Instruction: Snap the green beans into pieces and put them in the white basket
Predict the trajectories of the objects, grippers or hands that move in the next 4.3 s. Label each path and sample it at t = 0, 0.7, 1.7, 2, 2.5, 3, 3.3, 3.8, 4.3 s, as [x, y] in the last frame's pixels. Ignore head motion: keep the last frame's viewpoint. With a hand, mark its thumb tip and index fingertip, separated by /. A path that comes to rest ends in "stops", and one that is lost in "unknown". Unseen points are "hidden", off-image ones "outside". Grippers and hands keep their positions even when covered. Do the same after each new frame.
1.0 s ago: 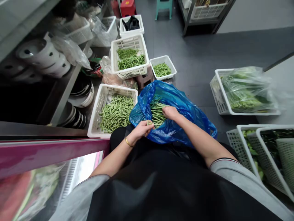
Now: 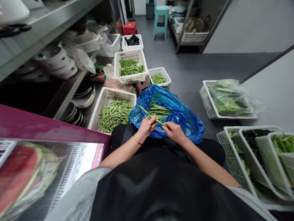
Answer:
green bean: [152, 116] [160, 137] [156, 129] [155, 128] hidden hidden hidden hidden hidden
green bean: hidden hidden hidden hidden hidden hidden [162, 114] [158, 119] [159, 114]
handful of snapped green bean pieces: hidden hidden hidden hidden [149, 114] [143, 116] [150, 120] [145, 127] [151, 126]
left hand: [157, 115]/[158, 119] [166, 137]/[162, 141] [160, 130]/[156, 134] [159, 127]/[156, 131] [154, 115]/[151, 109] [148, 117]/[148, 118] [158, 119]/[156, 122] [154, 123]/[151, 125] [157, 116]/[160, 120]
right hand: [163, 127]/[162, 127] [166, 127]/[162, 118] [160, 133]/[159, 131] [158, 130]/[161, 133] [158, 112]/[160, 113] [161, 109]/[159, 108] [166, 106]/[165, 106] [161, 110]/[162, 107] [165, 108]/[165, 108]

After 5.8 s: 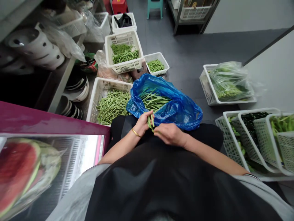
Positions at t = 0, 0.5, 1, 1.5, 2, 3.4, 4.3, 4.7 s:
green bean: hidden hidden hidden [163, 104] [162, 107] [166, 127] hidden hidden
handful of snapped green bean pieces: [150, 122] [155, 123] [137, 115] [153, 120] [159, 118] [156, 125] [152, 124] [144, 117]
left hand: [155, 111]/[154, 118] [165, 124]/[159, 126] [144, 109]/[141, 112] [160, 110]/[161, 114] [167, 110]/[167, 110] [161, 134]/[160, 127] [158, 120]/[157, 119] [149, 113]/[148, 111]
right hand: [157, 126]/[157, 126] [160, 126]/[167, 133] [151, 108]/[150, 108] [169, 105]/[168, 104] [170, 123]/[169, 128] [164, 139]/[164, 142] [165, 127]/[168, 131] [150, 100]/[152, 97]

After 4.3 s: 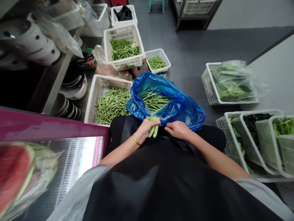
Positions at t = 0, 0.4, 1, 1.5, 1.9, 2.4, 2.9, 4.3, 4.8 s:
green bean: hidden hidden [167, 120] [175, 120] [163, 125] hidden hidden hidden hidden
handful of snapped green bean pieces: [153, 125] [146, 118] [157, 117] [160, 131] [155, 127] [159, 123] hidden hidden hidden
green bean: hidden hidden hidden hidden hidden hidden hidden [173, 119] [181, 115]
left hand: [161, 121]/[159, 120] [150, 114]/[150, 111] [165, 110]/[162, 110] [170, 134]/[169, 129] [161, 124]/[159, 119] [168, 131]/[166, 126] [125, 96]/[116, 87] [166, 119]/[162, 128] [135, 90]/[133, 92]
right hand: [167, 129]/[170, 132] [151, 100]/[153, 96] [168, 120]/[165, 121] [179, 115]/[175, 113] [161, 128]/[162, 126] [166, 123]/[169, 130] [157, 107]/[157, 108] [180, 116]/[178, 117] [181, 105]/[183, 98]

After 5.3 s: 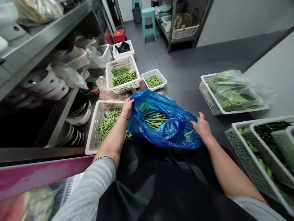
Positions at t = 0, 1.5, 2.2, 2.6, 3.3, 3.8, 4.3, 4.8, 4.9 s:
blue plastic bag of green beans: [163, 120] [162, 120] [160, 119] [156, 115] [158, 122] [165, 127] [164, 122] stops
green bean: [191, 131] [187, 136] [174, 146] [173, 134] [178, 139] [182, 141] [186, 114] [179, 132] [161, 148]
left hand: [135, 97]/[134, 98] [140, 110]/[137, 111] [124, 97]/[125, 98] [118, 96]/[117, 99] [137, 109]/[133, 98] [149, 104]/[143, 99] [144, 139]/[149, 124] [164, 142]/[169, 148] [159, 143]/[165, 146]
right hand: [191, 121]/[201, 113] [181, 123]/[184, 111] [162, 133]/[161, 126] [164, 123]/[162, 117] [169, 130]/[166, 120] [174, 128]/[169, 122] [185, 107]/[185, 107] [186, 120]/[184, 113] [163, 145]/[161, 134]

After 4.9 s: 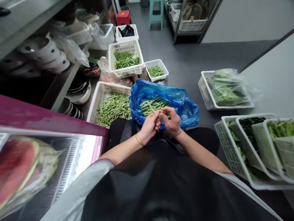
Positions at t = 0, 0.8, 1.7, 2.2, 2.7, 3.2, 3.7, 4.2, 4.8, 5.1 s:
green bean: [161, 117] [155, 124] [151, 128] hidden hidden hidden hidden hidden hidden hidden
green bean: hidden hidden hidden hidden [163, 114] [170, 117] [160, 132] [164, 119] hidden hidden
handful of snapped green bean pieces: hidden hidden hidden [146, 125] [156, 121] [154, 134] [147, 124] [151, 127] [155, 134] [149, 127]
left hand: [161, 111]/[164, 117] [154, 113]/[156, 119] [154, 119]/[153, 124] [152, 120]/[152, 123] [160, 110]/[164, 113] [162, 129]/[163, 131] [151, 117]/[150, 120] [159, 125]/[155, 126] [164, 135]/[156, 136] [155, 126]/[153, 128]
right hand: [164, 113]/[163, 106] [161, 128]/[162, 134] [153, 132]/[149, 131] [151, 110]/[151, 110] [172, 120]/[168, 118] [167, 116]/[163, 119] [154, 131]/[153, 130] [158, 126]/[159, 128] [162, 128]/[166, 133] [163, 130]/[168, 134]

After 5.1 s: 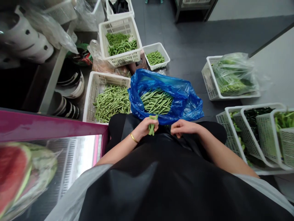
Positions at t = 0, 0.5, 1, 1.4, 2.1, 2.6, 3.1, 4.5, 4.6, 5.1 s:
green bean: hidden hidden hidden [166, 107] [155, 112] [165, 118] [157, 129] hidden hidden hidden
handful of snapped green bean pieces: [153, 125] [146, 118] [148, 124] [157, 118] [151, 121] [153, 128] [151, 125] [144, 117] [144, 116] [155, 119]
left hand: [159, 123]/[157, 125] [153, 112]/[151, 114] [157, 117]/[156, 120] [164, 109]/[166, 110] [159, 115]/[159, 116] [161, 124]/[161, 126] [156, 119]/[156, 120] [150, 114]/[152, 107] [148, 112]/[150, 106] [161, 114]/[162, 112]
right hand: [168, 127]/[172, 131] [158, 97]/[158, 98] [159, 97]/[158, 98] [172, 124]/[169, 122] [177, 122]/[174, 125] [177, 102]/[175, 103] [167, 126]/[163, 125] [167, 124]/[167, 121] [160, 112]/[159, 110] [169, 107]/[166, 106]

